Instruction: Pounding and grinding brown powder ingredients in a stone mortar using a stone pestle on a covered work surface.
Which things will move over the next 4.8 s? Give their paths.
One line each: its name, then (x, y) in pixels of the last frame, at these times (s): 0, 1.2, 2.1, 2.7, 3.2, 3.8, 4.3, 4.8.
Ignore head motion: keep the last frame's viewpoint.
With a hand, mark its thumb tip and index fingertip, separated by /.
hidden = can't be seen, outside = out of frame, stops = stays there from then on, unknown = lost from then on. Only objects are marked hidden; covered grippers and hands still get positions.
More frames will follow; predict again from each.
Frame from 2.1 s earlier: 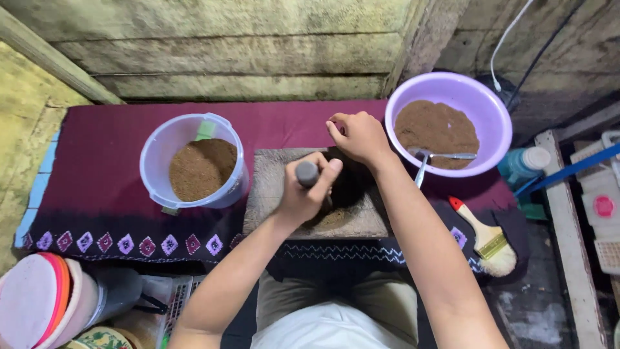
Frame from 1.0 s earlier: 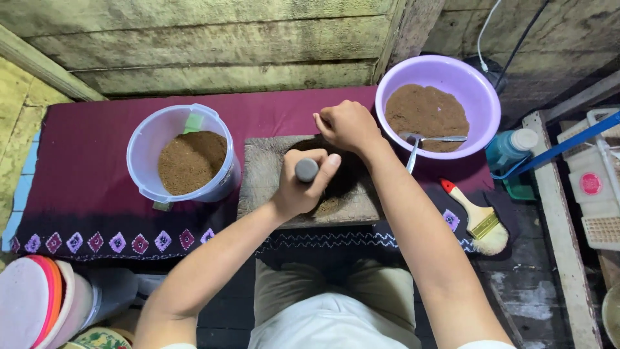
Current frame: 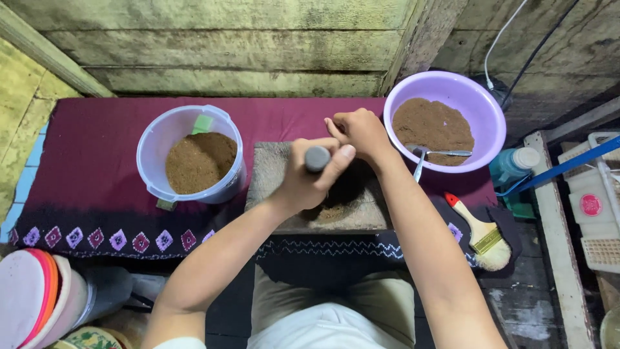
dark gray stone pestle: (317, 160) (315, 166) (323, 160) (310, 162) (317, 153) (287, 164) (315, 161) (312, 155)
left hand: (351, 147)/(330, 177) (346, 156)/(326, 181) (348, 151)/(329, 171) (341, 153)/(319, 175) (342, 150)/(324, 170) (335, 149)/(311, 177) (344, 159)/(325, 175) (338, 157)/(335, 147)
right hand: (325, 122)/(344, 134) (327, 120)/(344, 133) (328, 120)/(346, 133) (326, 122)/(344, 133) (330, 117)/(347, 131) (330, 114)/(346, 129) (331, 117)/(347, 129) (340, 107)/(341, 88)

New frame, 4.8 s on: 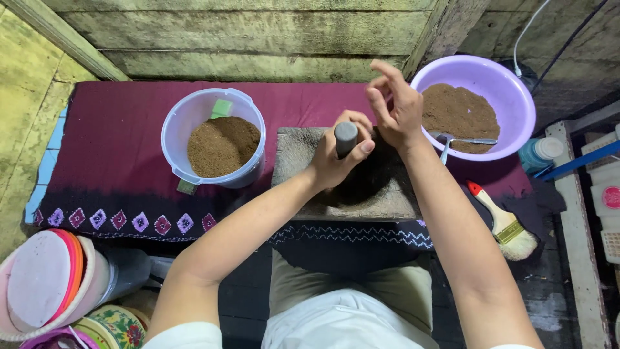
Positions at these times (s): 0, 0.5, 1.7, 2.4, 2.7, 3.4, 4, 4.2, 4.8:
dark gray stone pestle: (345, 140) (351, 153) (364, 130) (350, 135) (356, 147) (329, 144) (338, 147) (340, 147) (347, 149)
left hand: (372, 141)/(368, 132) (359, 143)/(359, 85) (343, 166)/(342, 158) (278, 182)/(284, 178) (275, 187)/(283, 186) (294, 161)/(306, 167) (306, 151)/(316, 162) (343, 133)/(354, 138) (349, 141)/(356, 137)
right hand: (371, 90)/(372, 71) (391, 147)/(363, 76) (341, 110)/(356, 139) (325, 115)/(343, 143) (330, 123)/(352, 155) (306, 129)/(313, 130) (297, 126)/(312, 142) (302, 127)/(323, 150) (311, 146)/(338, 156)

